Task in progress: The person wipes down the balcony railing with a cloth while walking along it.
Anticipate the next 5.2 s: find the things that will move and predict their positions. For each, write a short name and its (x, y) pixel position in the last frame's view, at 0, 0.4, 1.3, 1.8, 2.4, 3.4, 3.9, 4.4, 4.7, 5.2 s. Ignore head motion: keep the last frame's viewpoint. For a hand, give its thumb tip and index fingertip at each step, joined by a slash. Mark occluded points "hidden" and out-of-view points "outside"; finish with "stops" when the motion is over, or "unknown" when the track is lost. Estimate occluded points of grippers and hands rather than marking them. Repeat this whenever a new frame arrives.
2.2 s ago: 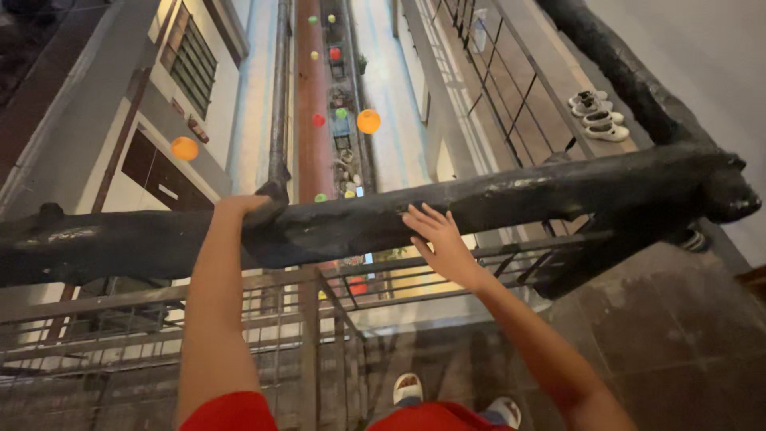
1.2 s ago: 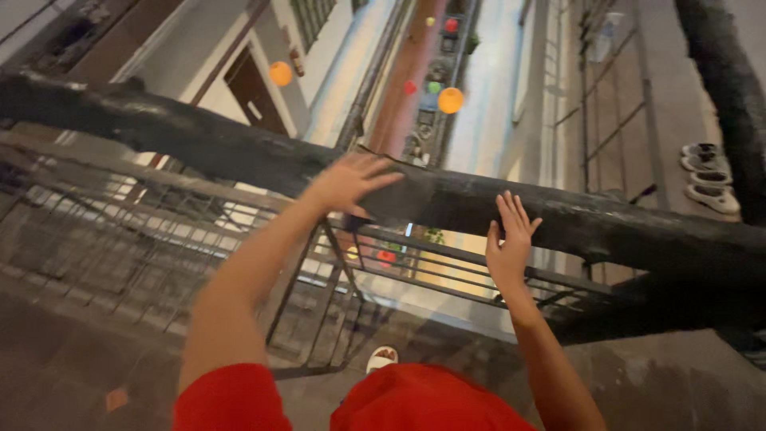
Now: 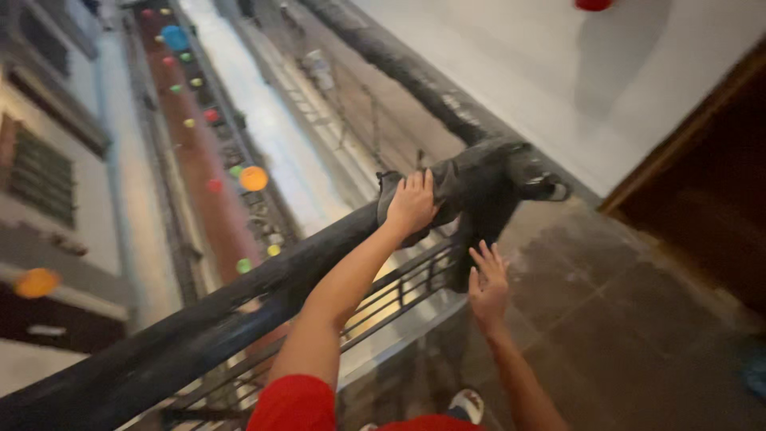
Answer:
dark grey cleaning cloth: (407, 201) (438, 180) (365, 223) (390, 246) (454, 210) (411, 195) (448, 226) (421, 219) (366, 291) (388, 211)
left hand: (442, 202)/(429, 165) (459, 171)/(441, 166) (364, 228)/(364, 221) (395, 270)/(402, 234) (469, 192)/(463, 184) (415, 205)/(407, 185) (459, 224)/(442, 221) (420, 233)/(413, 210) (340, 299)/(332, 286) (398, 214)/(388, 194)
right hand: (473, 268)/(471, 250) (482, 263)/(478, 246) (445, 255)/(437, 238) (470, 247)/(474, 220) (492, 254)/(497, 231) (531, 266)/(526, 246) (520, 274)/(511, 257) (520, 268)/(510, 255) (479, 250)/(468, 240) (456, 234)/(443, 226)

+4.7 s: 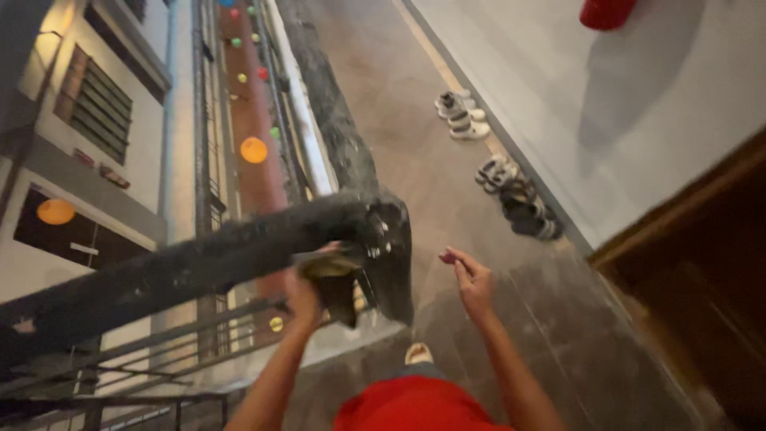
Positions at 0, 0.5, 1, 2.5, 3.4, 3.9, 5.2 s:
dark grey cleaning cloth: (334, 275) (367, 200) (318, 206) (252, 148) (243, 267) (230, 319) (247, 137)
left hand: (305, 277)/(303, 262) (375, 206)/(374, 183) (324, 201)/(303, 171) (271, 154)/(226, 143) (267, 280)/(209, 272) (223, 288)/(225, 304) (262, 132)/(215, 109)
right hand: (457, 262)/(448, 249) (434, 240)/(423, 228) (399, 239)/(387, 229) (347, 187)/(337, 186) (322, 204)/(312, 209) (303, 213)/(293, 218) (320, 154)/(311, 157)

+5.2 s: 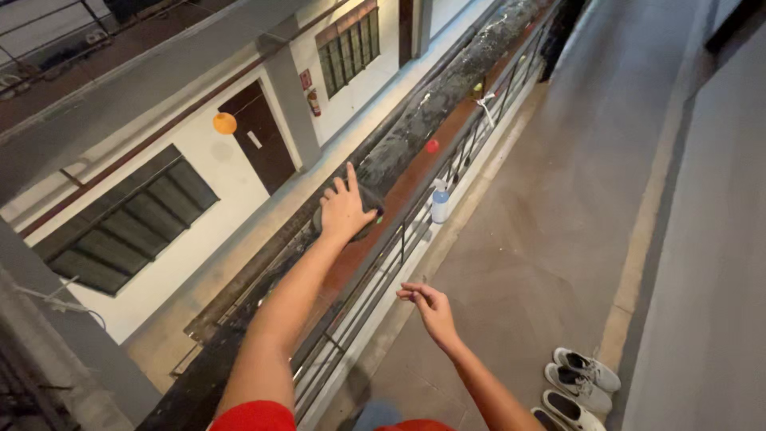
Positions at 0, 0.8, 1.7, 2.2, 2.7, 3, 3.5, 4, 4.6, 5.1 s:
dark grey cleaning cloth: (354, 213) (458, 111) (313, 206) (380, 147) (450, 94) (467, 77) (431, 99) (350, 142) (452, 86) (460, 79)
left hand: (377, 216)/(345, 163) (477, 108)/(449, 72) (325, 224)/(289, 184) (399, 155)/(370, 118) (469, 100)/(443, 69) (487, 83)/(466, 50) (436, 118)/(424, 71) (363, 159)/(331, 127) (467, 91)/(443, 62) (475, 77)/(459, 50)
right hand: (414, 292)/(403, 285) (483, 218)/(474, 213) (426, 216)/(414, 215) (446, 211)/(437, 207) (467, 200)/(462, 196) (487, 207)/(481, 203) (476, 202)/(470, 185) (429, 197)/(420, 193) (475, 157)/(469, 152) (480, 171)/(474, 165)

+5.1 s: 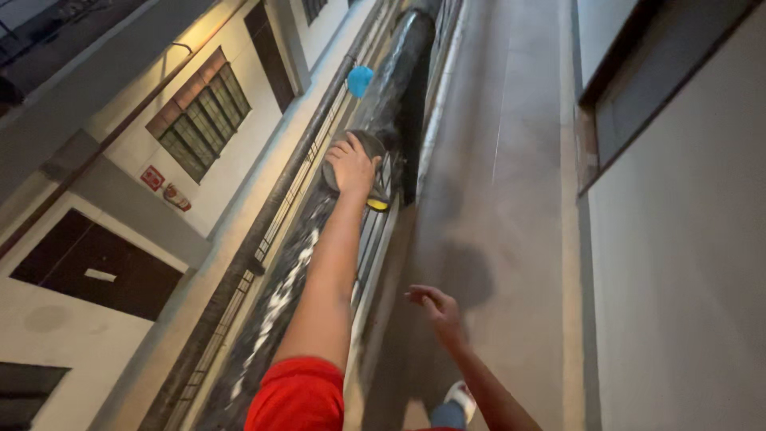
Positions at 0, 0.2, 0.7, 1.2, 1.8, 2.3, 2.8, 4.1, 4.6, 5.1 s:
dark grey cleaning cloth: (359, 166) (358, 166) (282, 261) (249, 306) (349, 182) (368, 140) (318, 195) (333, 172) (307, 217) (269, 240)
left hand: (377, 158)/(344, 132) (373, 149)/(344, 131) (289, 260)/(271, 232) (271, 298)/(262, 265) (368, 176)/(366, 144) (383, 143)/(370, 105) (330, 218)/(341, 198) (317, 138)/(311, 152) (323, 207)/(308, 184) (285, 249)/(268, 217)
right hand: (424, 297)/(413, 287) (438, 303)/(428, 295) (390, 317)/(380, 314) (374, 317)/(362, 313) (413, 267)/(403, 262) (443, 288)/(433, 281) (395, 273)/(386, 270) (380, 231)/(368, 228) (357, 240)/(349, 240) (332, 256)/(326, 261)

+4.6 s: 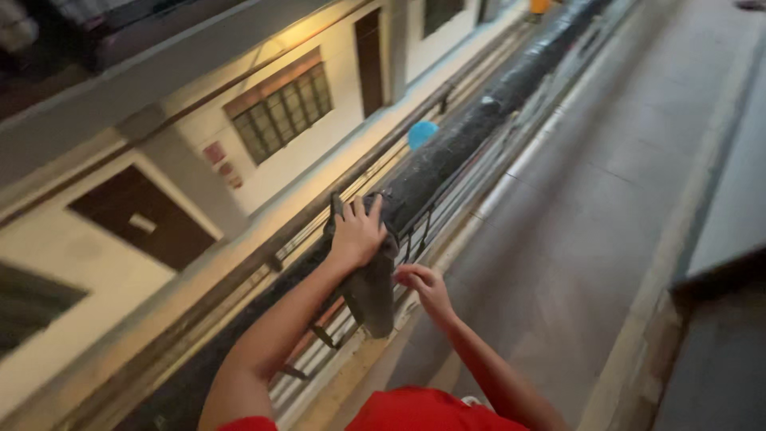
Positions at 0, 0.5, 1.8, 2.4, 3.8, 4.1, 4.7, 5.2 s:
dark grey cleaning cloth: (363, 232) (317, 251) (325, 253) (287, 232) (432, 124) (398, 129) (295, 237) (406, 160)
left hand: (382, 227)/(374, 198) (330, 264)/(323, 227) (335, 269)/(337, 202) (301, 260)/(274, 208) (445, 123)/(436, 105) (408, 129)/(403, 108) (325, 244)/(284, 196) (432, 171)/(399, 131)
right hand: (407, 271)/(398, 267) (376, 279)/(368, 281) (395, 257)/(386, 252) (400, 271)/(391, 264) (466, 301)/(460, 290) (441, 271)/(432, 265) (398, 268)/(387, 264) (447, 257)/(438, 252)

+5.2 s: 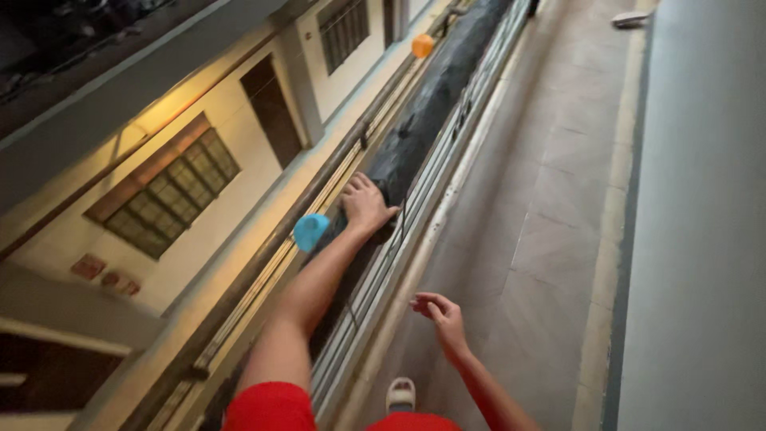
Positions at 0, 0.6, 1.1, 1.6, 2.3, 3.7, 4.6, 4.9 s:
dark grey cleaning cloth: (369, 204) (378, 197) (280, 289) (327, 204) (352, 194) (356, 169) (321, 188) (332, 161)
left hand: (399, 211)/(357, 174) (394, 185)/(370, 168) (310, 314)/(292, 274) (342, 213)/(347, 185) (371, 186)/(346, 157) (382, 178)/(356, 139) (350, 195)/(319, 161) (365, 164)/(328, 134)
right hand: (428, 301)/(418, 296) (432, 329)/(422, 322) (401, 311)/(389, 306) (419, 296)/(407, 292) (417, 253)/(407, 249) (387, 256)/(377, 255) (387, 252)/(377, 249) (414, 273)/(405, 269)

